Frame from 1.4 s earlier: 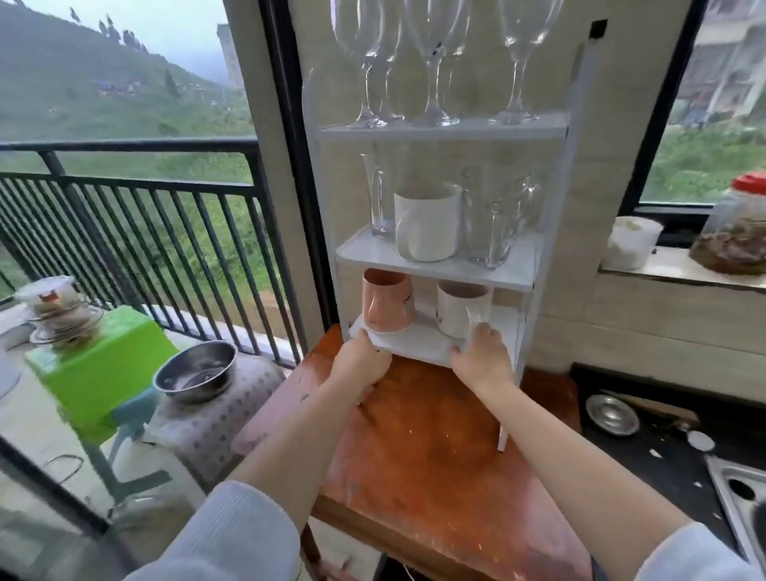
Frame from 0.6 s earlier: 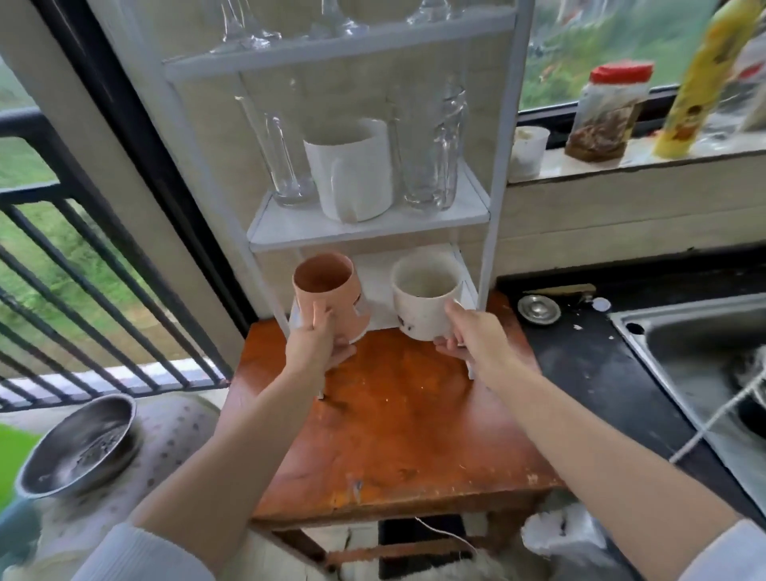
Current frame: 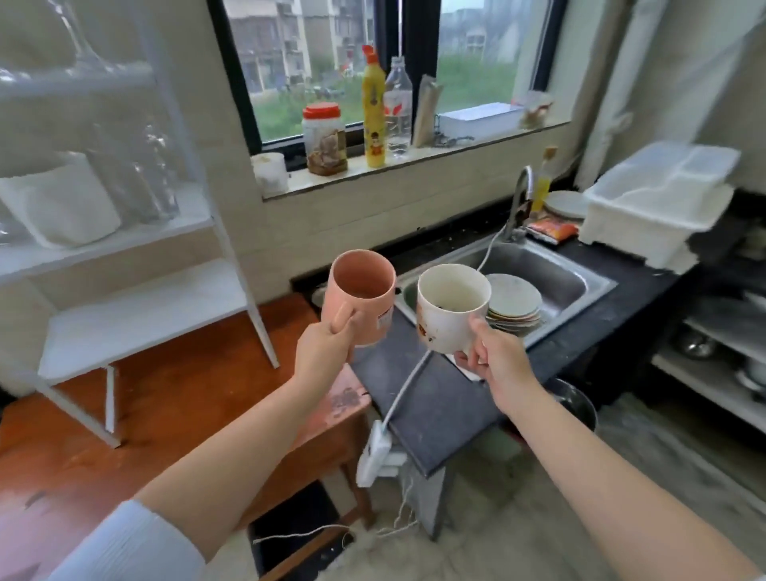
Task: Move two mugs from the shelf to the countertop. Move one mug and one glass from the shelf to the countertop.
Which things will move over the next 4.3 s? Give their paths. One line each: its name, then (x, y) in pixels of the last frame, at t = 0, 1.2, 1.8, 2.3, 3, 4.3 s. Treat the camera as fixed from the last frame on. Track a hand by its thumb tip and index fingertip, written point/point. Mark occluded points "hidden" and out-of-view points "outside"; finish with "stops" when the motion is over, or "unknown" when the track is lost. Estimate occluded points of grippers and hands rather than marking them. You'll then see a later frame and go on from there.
pink ceramic mug: (359, 297) outside outside outside outside outside
white patterned mug: (452, 308) outside outside outside outside hidden
left hand: (356, 310)/(356, 343) outside outside outside outside outside
right hand: (468, 316)/(479, 358) outside outside outside outside outside

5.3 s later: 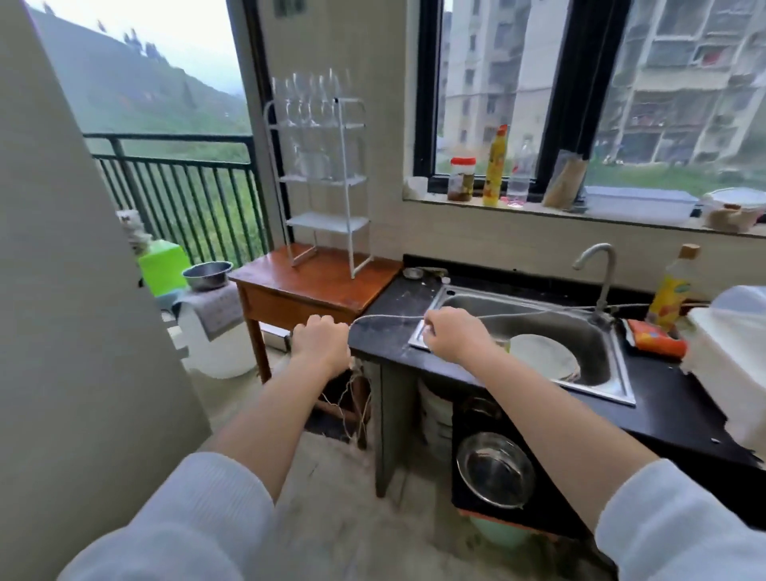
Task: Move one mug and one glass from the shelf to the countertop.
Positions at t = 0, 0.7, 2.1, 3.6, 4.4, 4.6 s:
plain white mug: (314, 164) (314, 164) (302, 162) (519, 361) hidden hidden
checkered glass mug: hidden (298, 149) (310, 156) (439, 441) hidden hidden
left hand: (342, 341)/(337, 333) (223, 208)/(224, 209) (296, 165)/(292, 162) (516, 353)/(516, 351) unknown
right hand: (427, 328)/(430, 323) (287, 193)/(291, 194) (319, 160)/(315, 160) (471, 520)/(372, 510) unknown

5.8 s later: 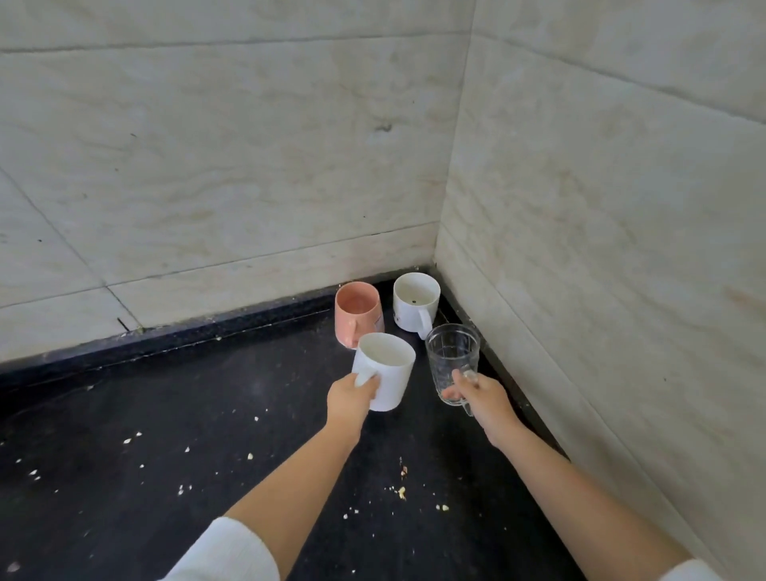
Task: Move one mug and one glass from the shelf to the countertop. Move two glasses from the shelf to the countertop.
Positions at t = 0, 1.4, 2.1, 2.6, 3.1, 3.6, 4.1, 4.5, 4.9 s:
checkered glass mug: (454, 363) (442, 343) stops
left hand: (374, 377)/(375, 385) (230, 488)/(221, 481) unknown
right hand: (453, 371)/(439, 394) (319, 436)/(301, 419) unknown

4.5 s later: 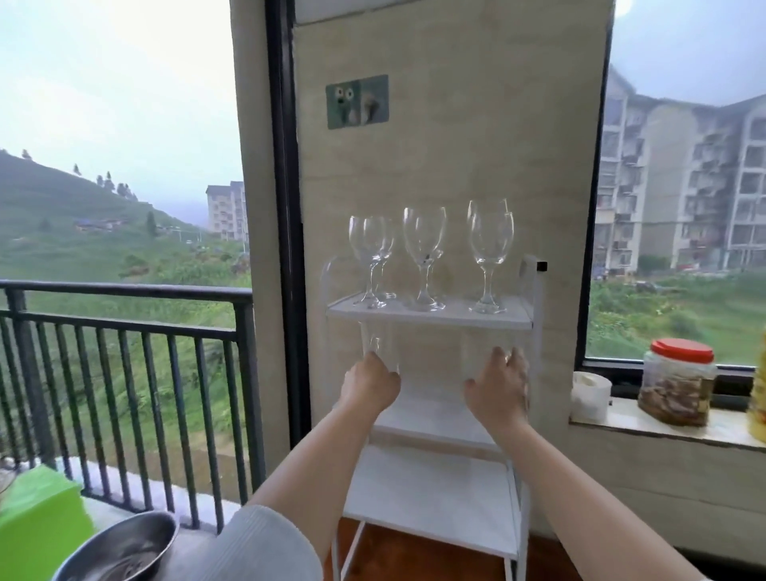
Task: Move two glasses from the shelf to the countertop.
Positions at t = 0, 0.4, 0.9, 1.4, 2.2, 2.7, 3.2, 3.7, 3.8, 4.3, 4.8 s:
tall flared glass mug: (379, 346) (383, 355) (382, 373) (569, 519) hidden hidden hidden hidden hidden hidden hidden
ribbed glass mug: (491, 357) (484, 361) (462, 391) outside hidden hidden hidden hidden hidden hidden hidden
left hand: (387, 374)/(374, 368) (388, 364)/(392, 362) (379, 363)/(368, 373) (558, 515)/(534, 544) unknown
right hand: (476, 383)/(498, 356) (461, 371)/(460, 369) (472, 383)/(483, 399) outside unknown

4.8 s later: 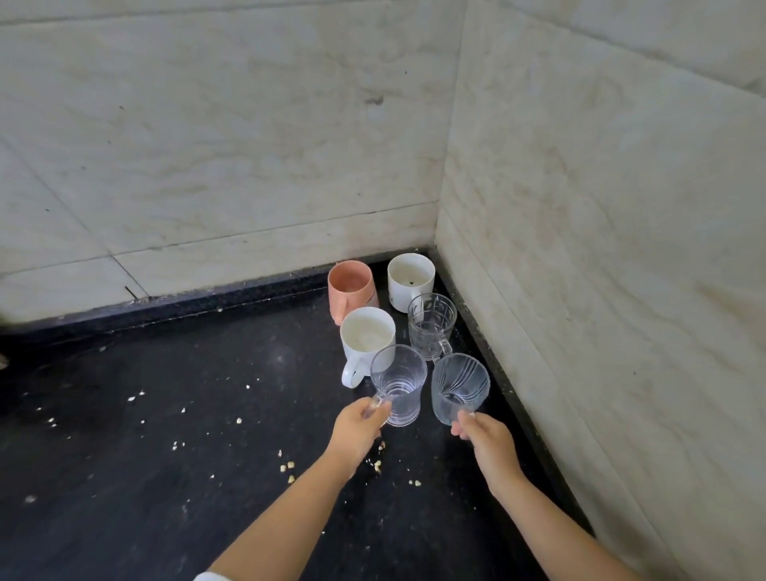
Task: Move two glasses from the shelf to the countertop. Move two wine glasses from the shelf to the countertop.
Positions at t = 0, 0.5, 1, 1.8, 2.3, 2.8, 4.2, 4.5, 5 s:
left hand: (390, 403)/(383, 416) (264, 530)/(258, 530) unknown
right hand: (458, 415)/(451, 435) (433, 486)/(456, 479) outside unknown

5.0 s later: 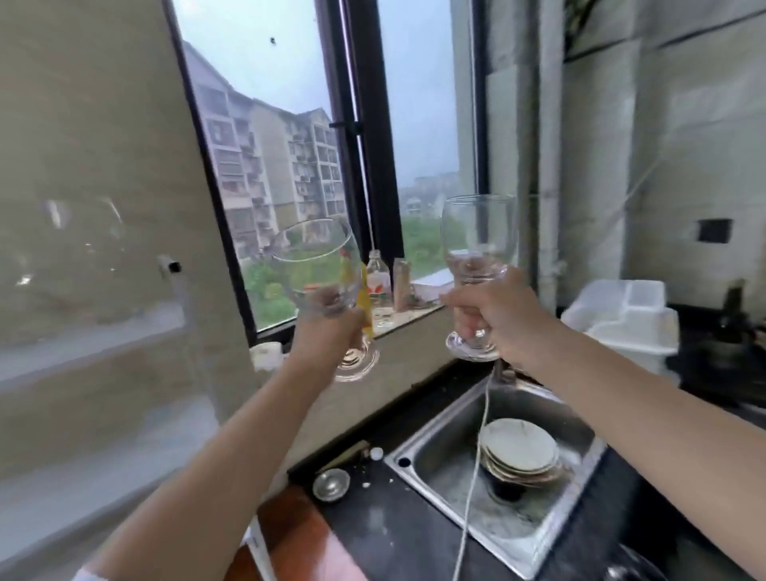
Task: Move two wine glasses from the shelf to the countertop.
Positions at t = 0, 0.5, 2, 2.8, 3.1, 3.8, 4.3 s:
clear wine glass: (326, 294) outside outside outside outside outside outside
clear wine glass: (478, 271) outside outside outside outside outside outside
left hand: (362, 322)/(349, 314) outside outside outside outside outside outside
right hand: (434, 301)/(457, 291) outside outside outside outside outside outside

